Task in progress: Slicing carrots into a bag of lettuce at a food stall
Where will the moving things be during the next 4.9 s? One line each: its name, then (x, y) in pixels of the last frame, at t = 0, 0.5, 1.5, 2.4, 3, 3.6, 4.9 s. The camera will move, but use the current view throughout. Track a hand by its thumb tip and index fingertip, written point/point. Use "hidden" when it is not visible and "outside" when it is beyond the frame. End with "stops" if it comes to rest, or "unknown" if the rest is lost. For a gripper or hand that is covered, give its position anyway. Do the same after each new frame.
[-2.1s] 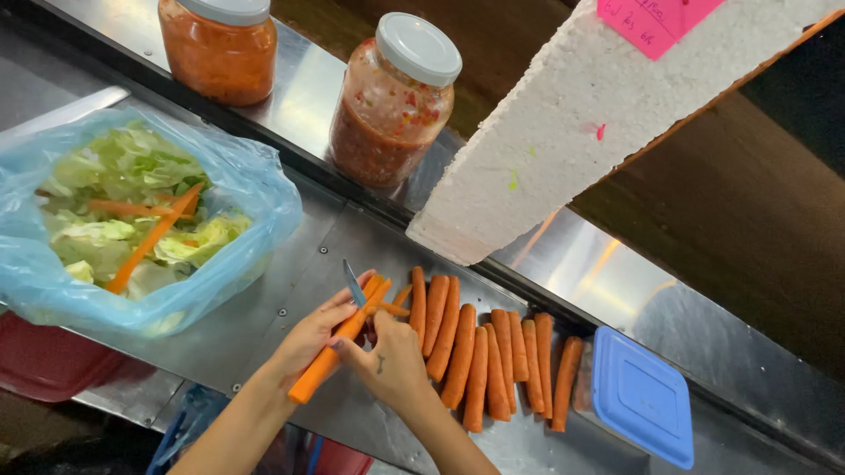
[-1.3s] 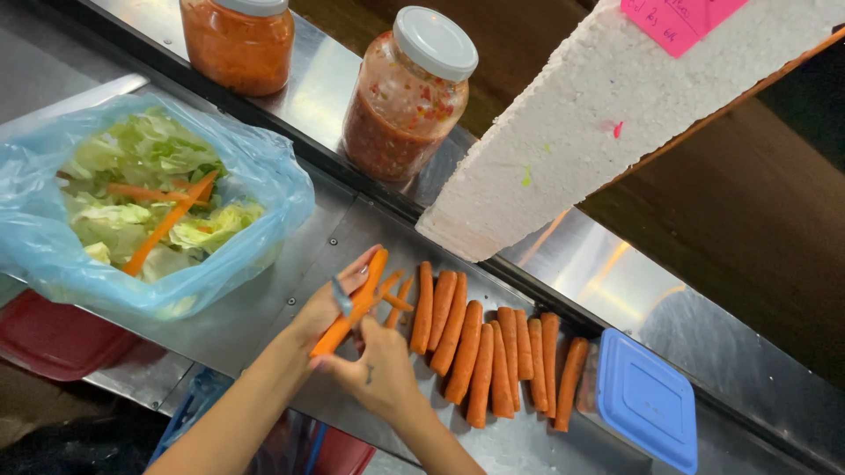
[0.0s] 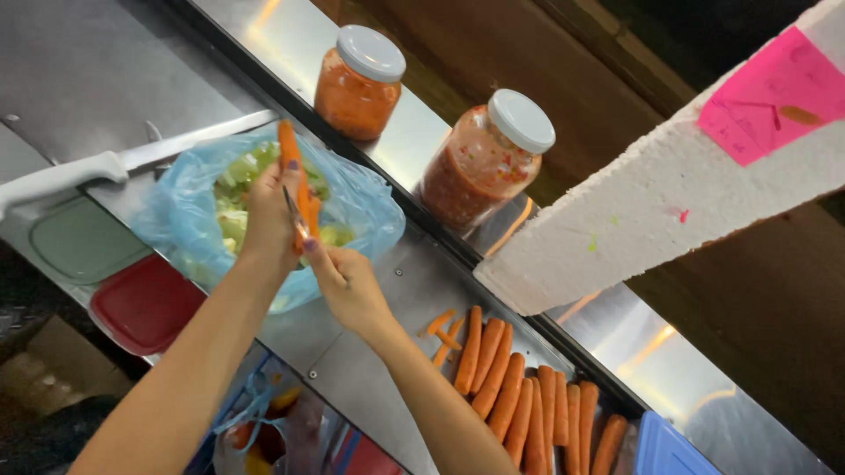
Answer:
slim peeled carrot: (293, 182) (283, 261) (383, 414) (382, 374) (393, 363) (403, 351) (407, 334)
black-handled paring knife: (298, 224) (356, 204) (459, 336) (426, 313) (437, 305) (423, 315) (390, 346)
left hand: (296, 161)/(304, 166) (293, 222)/(306, 224) (420, 375)/(441, 354) (416, 333)/(428, 324) (424, 317)/(442, 323) (434, 308)/(446, 310) (427, 295)/(436, 305)
right hand: (309, 240)/(329, 285) (363, 213)/(358, 257) (440, 383)/(460, 382) (418, 340)/(438, 359) (438, 318)/(427, 353) (404, 346)/(427, 355) (384, 379)/(406, 389)

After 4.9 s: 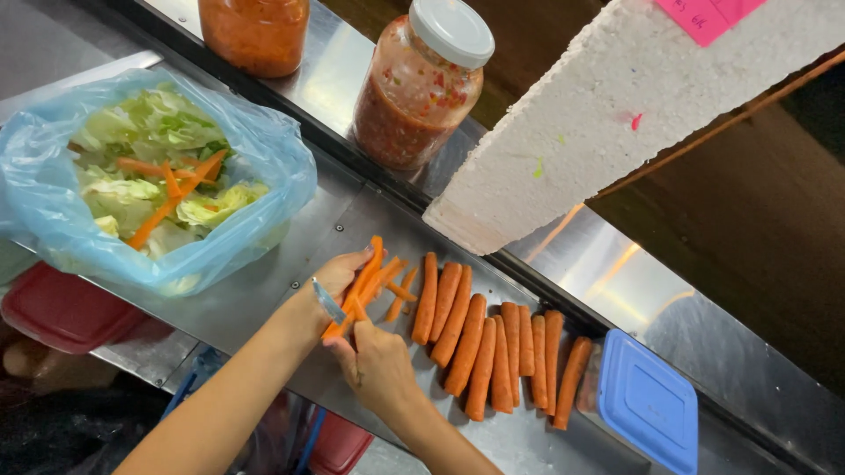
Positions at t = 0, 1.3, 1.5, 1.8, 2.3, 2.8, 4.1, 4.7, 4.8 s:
slim peeled carrot: (357, 290) (315, 320) (314, 317) (320, 322) (327, 317) (342, 318) (369, 278) (375, 286) (370, 279)
black-handled paring knife: (333, 306) (365, 246) (358, 256) (355, 264) (358, 258) (360, 275) (335, 307) (408, 276) (421, 277)
left hand: (372, 246)/(384, 255) (366, 254)/(369, 280) (365, 262)/(368, 279) (365, 260)/(370, 276) (375, 240)/(380, 264) (386, 253)/(390, 274) (374, 216)/(385, 234) (360, 254)/(384, 277) (357, 245)/(383, 262)
right hand: (329, 342)/(358, 347) (337, 289)/(373, 296) (346, 286)/(368, 309) (324, 309)/(361, 316) (325, 321)/(366, 303) (315, 368)/(361, 295) (336, 336)/(360, 342) (379, 294)/(399, 313) (402, 292)/(396, 300)

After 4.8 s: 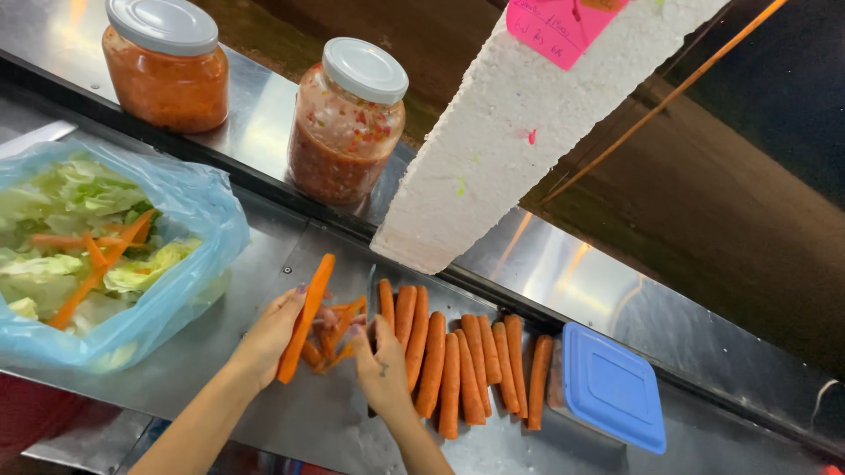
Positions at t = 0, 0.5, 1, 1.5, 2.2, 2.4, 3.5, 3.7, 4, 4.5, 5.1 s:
slim peeled carrot: (306, 318) (311, 354) (252, 305) (258, 297) (258, 294) (263, 297) (297, 249) stops
black-handled paring knife: (372, 306) (378, 302) (367, 298) (320, 287) (318, 292) (323, 289) (440, 317) (460, 321) (435, 357) (383, 340) (330, 288)
bunch of carrot peels: (335, 335) (335, 335) (335, 335) (335, 335) (335, 335) (335, 335) (358, 298) (310, 236) (92, 178) (195, 274) (195, 274)
left hand: (303, 286)/(333, 298) (331, 318)/(334, 361) (288, 308)/(281, 296) (284, 296)/(294, 289) (284, 291)/(294, 284) (290, 292)/(296, 278) (335, 310)/(347, 310) (302, 242)/(308, 230) (93, 185)/(106, 175) (317, 342)/(319, 335) (259, 342)/(264, 341)
right hand: (355, 325)/(351, 333) (363, 335)/(374, 354) (373, 331)/(363, 332) (334, 335)/(321, 299) (322, 344)/(319, 297) (329, 338)/(322, 293) (460, 331)/(475, 346) (459, 345)/(462, 338) (432, 359)/(456, 377) (376, 351)/(372, 351) (331, 317)/(327, 312)

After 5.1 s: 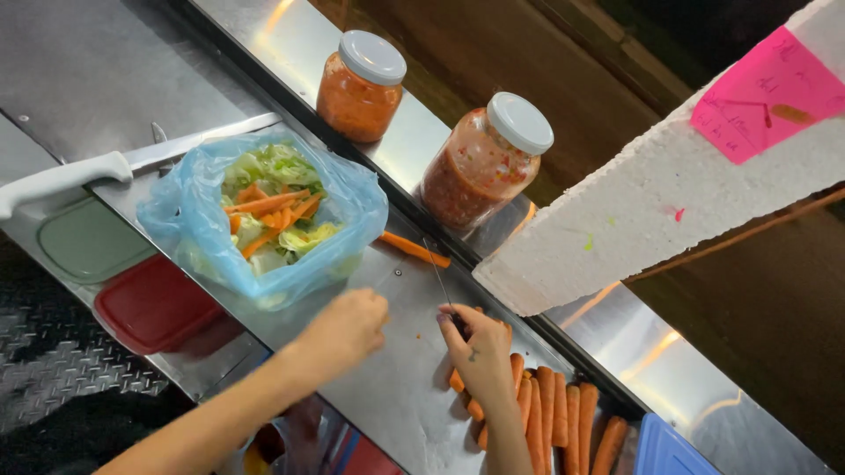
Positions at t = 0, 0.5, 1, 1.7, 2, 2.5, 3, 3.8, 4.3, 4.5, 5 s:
slim peeled carrot: (413, 249) (413, 249) hidden hidden hidden (455, 333) (453, 320) stops
black-handled paring knife: (445, 290) (371, 243) (475, 333) (536, 386) (542, 405) (539, 411) (543, 419) (368, 222) (373, 210) (366, 209) (331, 235)
blue plastic bag of lettuce: (267, 214) (263, 213) (371, 270) (338, 250) stops
thick carrot: (461, 369) (461, 369) (461, 369) (461, 369) (461, 369) (461, 369) (479, 335) (328, 291) (325, 263) (333, 257) (344, 238)
left hand: (365, 319)/(370, 319) (278, 248)/(285, 202) (363, 332)/(359, 258) (447, 290)/(447, 268) (433, 264)/(432, 252) (468, 307)/(451, 308) (459, 349)/(473, 310) (335, 262)/(364, 241) (343, 242)/(359, 254) (349, 239)/(366, 236) (359, 220)/(369, 219)
right hand: (440, 316)/(435, 310) (347, 234)/(351, 255) (443, 324)/(458, 338) (531, 414)/(517, 391) (538, 437)/(527, 412) (537, 444)/(526, 419) (539, 441)/(526, 429) (353, 253)/(386, 270) (350, 245)/(383, 254) (353, 235)/(378, 258) (298, 298)/(351, 283)

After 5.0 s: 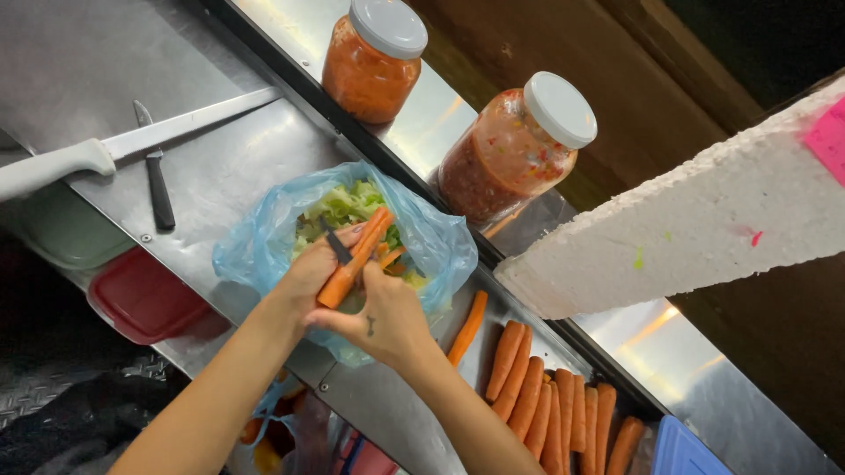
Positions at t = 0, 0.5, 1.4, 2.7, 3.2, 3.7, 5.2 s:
black-handled paring knife: (339, 248) (329, 259) (396, 211) (346, 227) (324, 258) (374, 258) (347, 224)
thick carrot: (355, 259) (340, 240) (327, 291) (328, 269) (338, 258) (313, 249) (319, 266)
left hand: (369, 227)/(380, 223) (346, 207)/(359, 196) (352, 249)/(377, 236) (357, 224)/(377, 215) (373, 208)/(392, 199) (329, 206)/(338, 189) (364, 225)/(382, 213)
right hand: (305, 323)/(362, 300) (318, 290)/(346, 315) (359, 248)/(399, 260) (311, 290)/(359, 292) (308, 293)/(349, 313) (377, 245)/(349, 263) (304, 290)/(355, 282)

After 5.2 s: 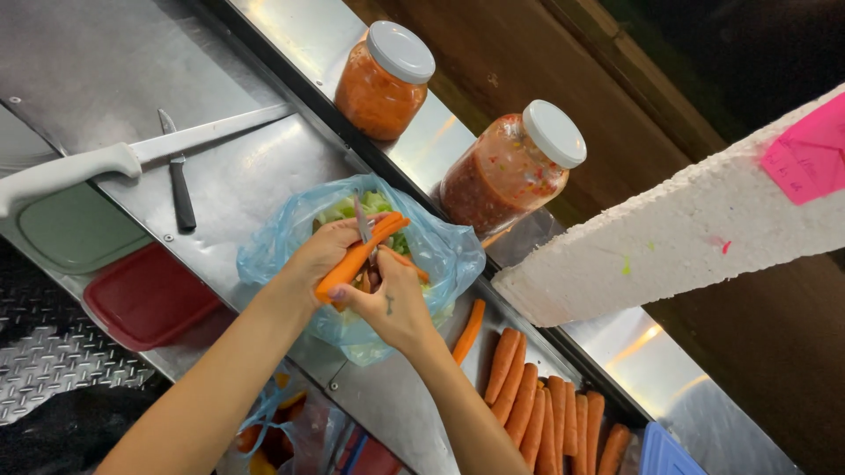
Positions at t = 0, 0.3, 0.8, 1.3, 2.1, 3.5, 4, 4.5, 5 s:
black-handled paring knife: (364, 230) (350, 238) (366, 265) (389, 203) (353, 225) (370, 288) (407, 224) (404, 230) (399, 219)
thick carrot: (355, 259) (362, 247) (339, 228) (334, 262) (352, 248) (337, 223) (347, 275) (348, 292) (351, 274)
left hand: (379, 231)/(394, 221) (380, 214)/(394, 205) (340, 196)/(350, 189) (364, 228)/(378, 217) (377, 214)/(383, 216) (344, 204)/(341, 193) (359, 257)/(372, 243) (368, 275)/(385, 256) (370, 257)/(386, 239)
right hand: (324, 289)/(368, 284) (323, 282)/(359, 301) (372, 258)/(351, 291) (356, 243)/(399, 249) (305, 289)/(358, 282) (378, 260)/(365, 306) (390, 247)/(414, 272) (379, 265)/(414, 275) (363, 260)/(404, 265)

